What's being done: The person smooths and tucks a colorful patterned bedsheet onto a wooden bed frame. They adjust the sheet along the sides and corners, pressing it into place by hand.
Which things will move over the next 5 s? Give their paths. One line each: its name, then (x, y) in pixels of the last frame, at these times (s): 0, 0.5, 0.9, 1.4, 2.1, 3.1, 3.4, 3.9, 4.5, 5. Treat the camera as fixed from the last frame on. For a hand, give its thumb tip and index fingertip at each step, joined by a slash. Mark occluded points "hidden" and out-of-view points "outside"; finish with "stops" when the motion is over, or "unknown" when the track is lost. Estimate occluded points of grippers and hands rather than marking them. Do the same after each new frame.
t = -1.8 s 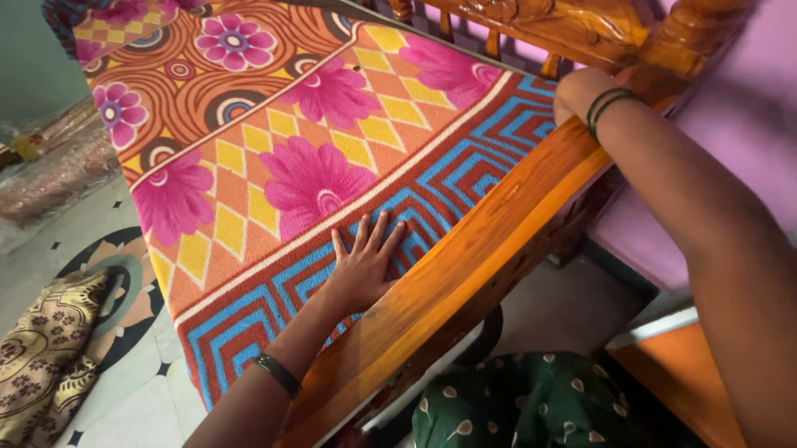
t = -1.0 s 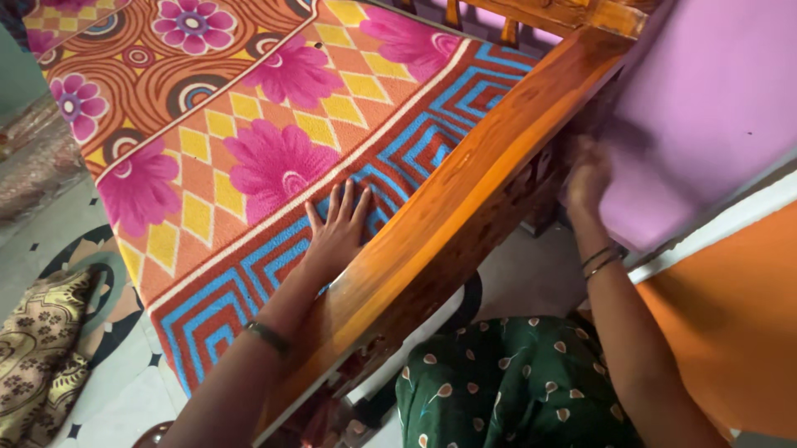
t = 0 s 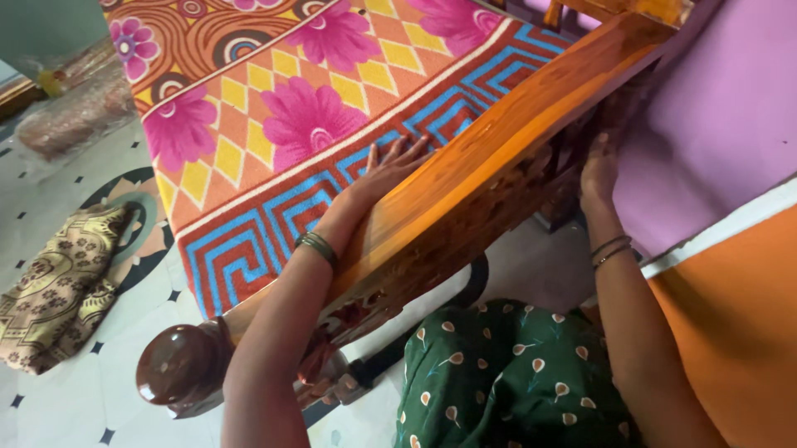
colorful floral patterned bedsheet: (293, 112) (320, 113) (306, 111) stops
left hand: (427, 187)/(436, 151) (435, 190)/(449, 171) (390, 175)/(393, 144) (240, 266)/(212, 261) (114, 340)/(75, 320) (131, 346)/(113, 327) (141, 334)/(126, 315) (166, 253)/(177, 239) (139, 219)/(140, 211) (183, 67)/(186, 51)
right hand: (600, 136)/(595, 140) (600, 133)/(586, 136) (408, 193)/(411, 181) (364, 199)/(375, 192) (329, 212)/(334, 202) (207, 272)/(232, 267) (225, 261)/(236, 239) (185, 140)/(206, 112) (187, 142)/(182, 111) (200, 140)/(186, 111)

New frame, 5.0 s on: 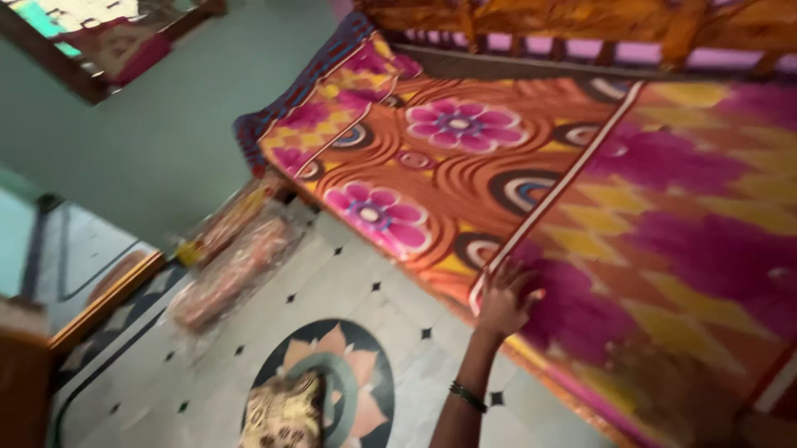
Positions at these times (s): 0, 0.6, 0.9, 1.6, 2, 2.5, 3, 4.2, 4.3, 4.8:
colorful floral patterned bedsheet: (523, 199) (523, 199) (523, 199) (523, 199) (552, 189) (576, 198) (594, 180) (629, 176) (624, 174) (638, 163)
left hand: (542, 290)/(532, 267) (541, 272)/(534, 243) (538, 279)/(529, 248) (603, 194)/(597, 165) (665, 75)/(672, 63) (689, 87)/(687, 74) (734, 65)/(726, 58) (786, 53)/(743, 74) (788, 55)/(738, 78) (787, 46)/(747, 56)
right hand: (632, 405)/(611, 364) (593, 358)/(578, 334) (634, 221)/(639, 202) (697, 123)/(714, 103) (715, 119)/(730, 99) (710, 118)/(724, 99) (717, 117)/(732, 103) outside outside outside

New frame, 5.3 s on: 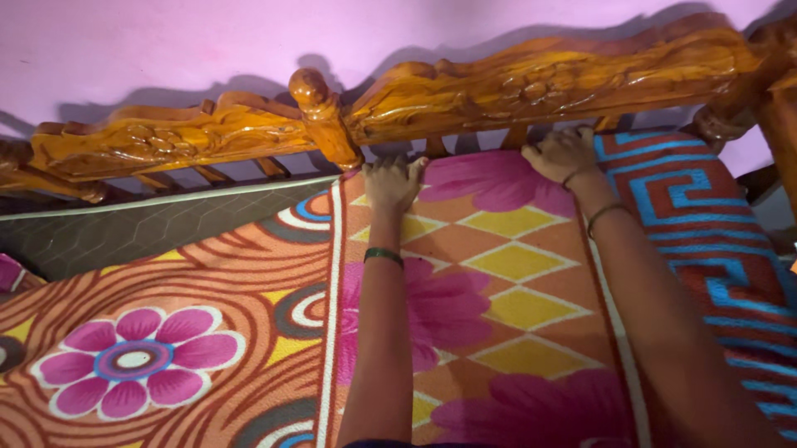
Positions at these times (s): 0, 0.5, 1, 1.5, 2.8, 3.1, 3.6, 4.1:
colorful floral patterned bedsheet: (374, 317) (375, 318) (392, 327) (389, 320) (395, 327) (394, 325) (390, 322) (385, 326)
left hand: (422, 158)/(404, 163) (441, 171)/(414, 159) (520, 196)/(487, 168) (521, 196)/(490, 167) (520, 194)/(489, 168) (522, 195)/(490, 170) stops
right hand: (526, 153)/(540, 156) (535, 138)/(542, 136) (627, 135)/(630, 136) (647, 141)/(649, 136) (680, 122)/(687, 119) (680, 137)/(667, 123) (638, 142)/(643, 143) (659, 113)/(673, 112)

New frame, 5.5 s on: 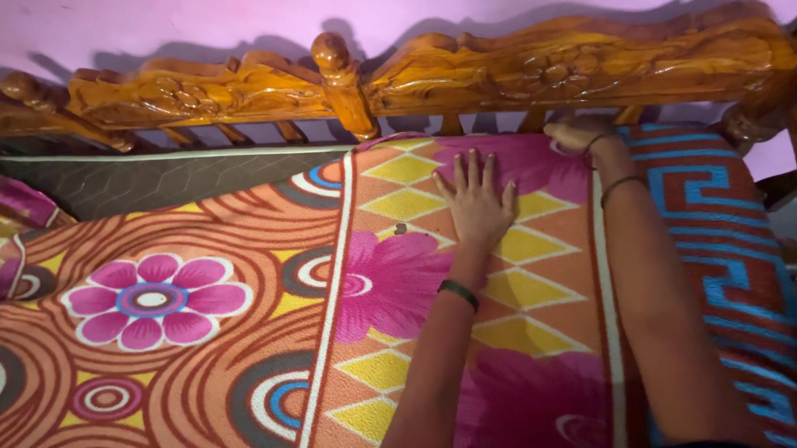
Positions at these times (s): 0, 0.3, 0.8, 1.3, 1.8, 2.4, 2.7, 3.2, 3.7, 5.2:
colorful floral patterned bedsheet: (367, 299) (358, 304) (300, 333) stops
left hand: (511, 180)/(489, 152) (508, 178)/(490, 151) (504, 201)/(501, 169) (361, 372)/(332, 336) (361, 380)/(331, 346) (365, 383)/(334, 351) (367, 385)/(336, 353) outside outside (206, 327)/(199, 292)
right hand: (547, 130)/(553, 132) (539, 145)/(550, 125) (522, 180)/(536, 150) (518, 188)/(531, 157) (390, 333)/(399, 287) (395, 339)/(398, 297) (396, 338)/(398, 298) (408, 397)/(407, 360) outside (238, 274)/(247, 247)

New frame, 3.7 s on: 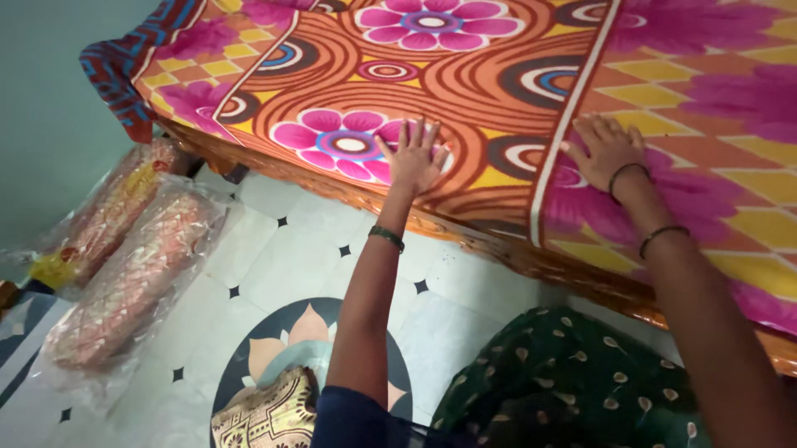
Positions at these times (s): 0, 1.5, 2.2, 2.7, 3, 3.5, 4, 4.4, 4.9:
colorful floral patterned bedsheet: (473, 106) (473, 106) (422, 95) (442, 78) (448, 57) (448, 53) (472, 56) (485, 58) (477, 66)
left hand: (446, 146)/(436, 121) (463, 51)/(462, 23) outside outside outside outside outside outside outside
right hand: (564, 148)/(579, 119) (507, 7)/outside outside outside outside outside outside outside outside

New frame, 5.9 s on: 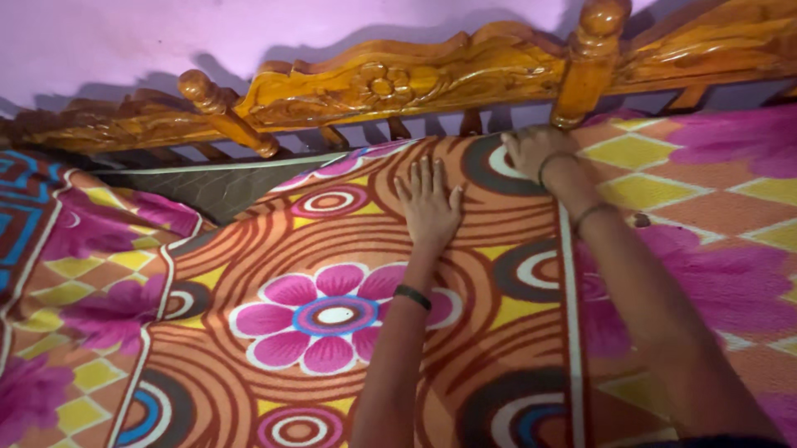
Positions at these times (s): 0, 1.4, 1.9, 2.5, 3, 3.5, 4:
colorful floral patterned bedsheet: (380, 305) (384, 308) (387, 311) (355, 356) stops
left hand: (459, 186)/(435, 157) (460, 188)/(437, 160) (457, 187)/(434, 161) (454, 192)/(436, 164) (356, 321)/(329, 294) outside/(294, 445) outside
right hand: (506, 137)/(519, 137) (588, 124)/(606, 122) (556, 149)/(575, 123) (498, 202)/(517, 163) (508, 318)/(513, 276) outside/(401, 431) outside/(406, 446)

